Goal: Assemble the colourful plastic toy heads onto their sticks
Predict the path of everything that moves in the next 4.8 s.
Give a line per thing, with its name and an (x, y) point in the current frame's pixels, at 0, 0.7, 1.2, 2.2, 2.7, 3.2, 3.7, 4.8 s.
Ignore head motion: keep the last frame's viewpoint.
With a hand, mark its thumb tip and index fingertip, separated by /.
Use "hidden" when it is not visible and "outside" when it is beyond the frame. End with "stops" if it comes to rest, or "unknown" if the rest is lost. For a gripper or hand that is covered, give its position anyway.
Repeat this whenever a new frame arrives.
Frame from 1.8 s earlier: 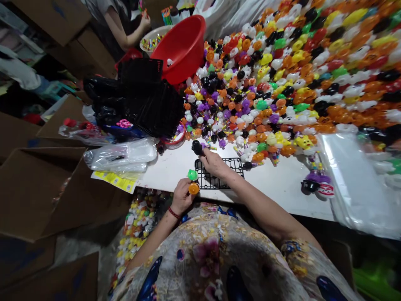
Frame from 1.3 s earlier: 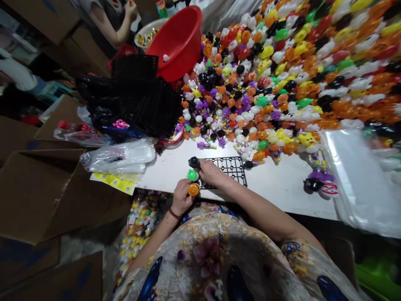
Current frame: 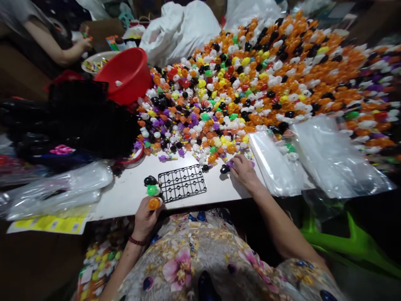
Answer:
orange pumpkin toy stick: (154, 204) (154, 204) (154, 204) (154, 204) (154, 204) (154, 204) (154, 204) (149, 196)
black head toy stick: (225, 169) (162, 165) (155, 166) (151, 163) stops
yellow head toy stick: hidden (252, 157) (252, 157) (252, 157) (237, 152) (184, 171) (168, 184) (159, 197)
left hand: (160, 204)/(160, 202) (141, 194)/(148, 173) (147, 190)/(147, 168) (139, 223)/(146, 194) (178, 205)/(189, 196) (175, 204)/(182, 194) (167, 205)/(172, 197) (166, 205)/(168, 198)
right hand: (231, 167)/(228, 162) (161, 173)/(160, 171) (159, 174)/(157, 172) (205, 161)/(205, 155) (227, 166)/(230, 168) (175, 183)/(179, 181) (170, 193)/(169, 194) (165, 198)/(163, 198)

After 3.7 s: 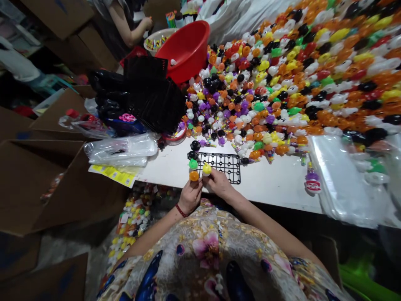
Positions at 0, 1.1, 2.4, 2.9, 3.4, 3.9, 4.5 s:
orange pumpkin toy stick: (194, 176) (192, 175) (167, 166) (158, 166) (162, 183) (166, 176) (185, 167)
yellow head toy stick: (207, 170) (195, 179) (202, 169) stops
left hand: (200, 188)/(205, 183) (198, 188)/(201, 182) (178, 164)/(167, 161) (176, 169)/(172, 165) (193, 192)/(192, 187) (189, 175)/(192, 173) (194, 172)/(194, 174)

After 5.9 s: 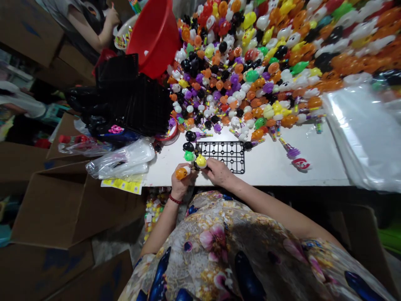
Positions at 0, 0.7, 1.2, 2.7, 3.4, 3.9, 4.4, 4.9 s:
orange pumpkin toy stick: (181, 173) (185, 166) (188, 168) (183, 171) stops
purple and red clown toy stick: (299, 161) (299, 161) (299, 161) (253, 154) (198, 162) stops
yellow head toy stick: hidden hidden hidden hidden hidden hidden (294, 116) (238, 123)
left hand: (194, 170)/(190, 167) (194, 169)/(192, 172) (193, 170)/(193, 172) (172, 175)/(173, 163) (193, 176)/(193, 154) (192, 177)/(193, 157) (195, 174)/(198, 157) (197, 173)/(197, 154)
right hand: (203, 168)/(204, 171) (203, 168)/(203, 171) (203, 168)/(204, 171) (261, 158)/(257, 156) (202, 166)/(197, 164) (250, 142)/(245, 140) (277, 128)/(273, 131) (236, 142)/(234, 143)

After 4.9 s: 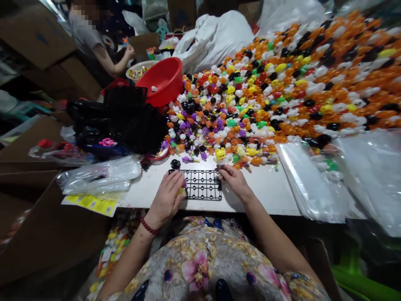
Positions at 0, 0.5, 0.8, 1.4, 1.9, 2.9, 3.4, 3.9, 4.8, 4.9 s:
black plastic grid rack: (201, 185) (201, 185) (201, 185) (201, 185) (201, 185) (201, 185) (201, 185) (204, 184) (196, 175) (195, 175)
yellow head toy stick: (221, 155) (193, 167) (185, 172) (177, 165) stops
yellow head toy stick: hidden hidden hidden hidden hidden hidden (253, 152) (233, 160) (192, 177) (189, 181)
left hand: (182, 193)/(186, 175) (183, 195)/(185, 174) (183, 196)/(185, 175) (182, 191)/(186, 171) (185, 185)/(190, 168) (183, 189)/(187, 167) (188, 203)/(195, 182) (193, 203)/(207, 197) (183, 200)/(188, 189) (184, 200)/(189, 190)
right hand: (218, 169)/(216, 170) (185, 178)/(185, 176) (186, 178)/(181, 177) (196, 176)/(192, 172) (240, 166)/(239, 165) (188, 172)/(184, 169) (208, 166)/(203, 161) unknown

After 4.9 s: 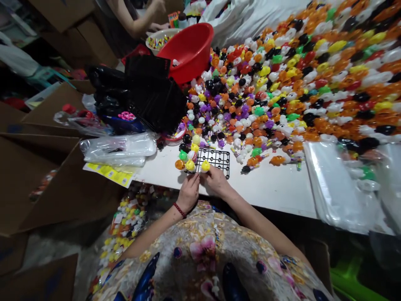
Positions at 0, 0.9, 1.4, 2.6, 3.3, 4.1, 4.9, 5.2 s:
orange pumpkin toy stick: hidden hidden hidden hidden (299, 148) (223, 154) (205, 160) (204, 160)
left hand: (195, 184)/(201, 175) (195, 186)/(202, 175) (194, 185)/(202, 175) (202, 171)/(209, 154) (202, 170)/(212, 155) (201, 170)/(208, 155) (203, 170)/(210, 153) (205, 171)/(211, 154)
right hand: (201, 173)/(201, 173) (252, 153)/(250, 151) (269, 142)/(274, 139) (200, 160)/(196, 162) (286, 163)/(279, 157) (213, 164)/(212, 163) (205, 165)/(200, 164) (203, 166)/(198, 165)

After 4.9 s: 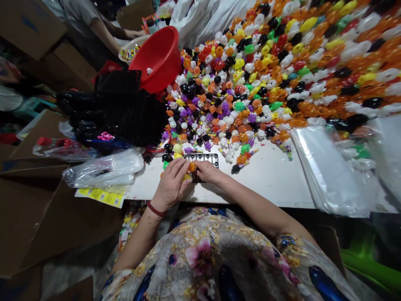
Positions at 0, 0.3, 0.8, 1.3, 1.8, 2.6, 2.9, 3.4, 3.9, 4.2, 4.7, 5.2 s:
black plastic grid rack: (201, 165) (201, 165) (201, 165) (201, 165) (199, 175) stops
orange pumpkin toy stick: (192, 167) (191, 167) (189, 174) (186, 172) stops
black head toy stick: hidden hidden hidden hidden hidden (201, 152) (191, 159) (190, 160) hidden hidden hidden hidden
orange pumpkin toy stick: hidden hidden hidden hidden hidden (242, 160) (242, 160) (242, 160) (242, 160) (242, 160) (242, 146) (194, 155)
left hand: (189, 179)/(192, 161) (191, 180)/(194, 162) (189, 181)/(193, 163) (188, 180)/(192, 165) (185, 180)/(189, 164) (180, 178)/(184, 160) (179, 178)/(184, 160) (182, 177)/(186, 159) (184, 176)/(191, 161) stops
right hand: (194, 171)/(189, 171) (192, 172)/(187, 172) (190, 178)/(185, 176) (246, 153)/(242, 149) (274, 148)/(271, 147) (198, 164)/(196, 163) (201, 161)/(200, 160) (186, 161)/(186, 162) (186, 164)/(182, 167) (241, 157)/(233, 155) (243, 158)/(240, 155) (190, 165)/(189, 164)

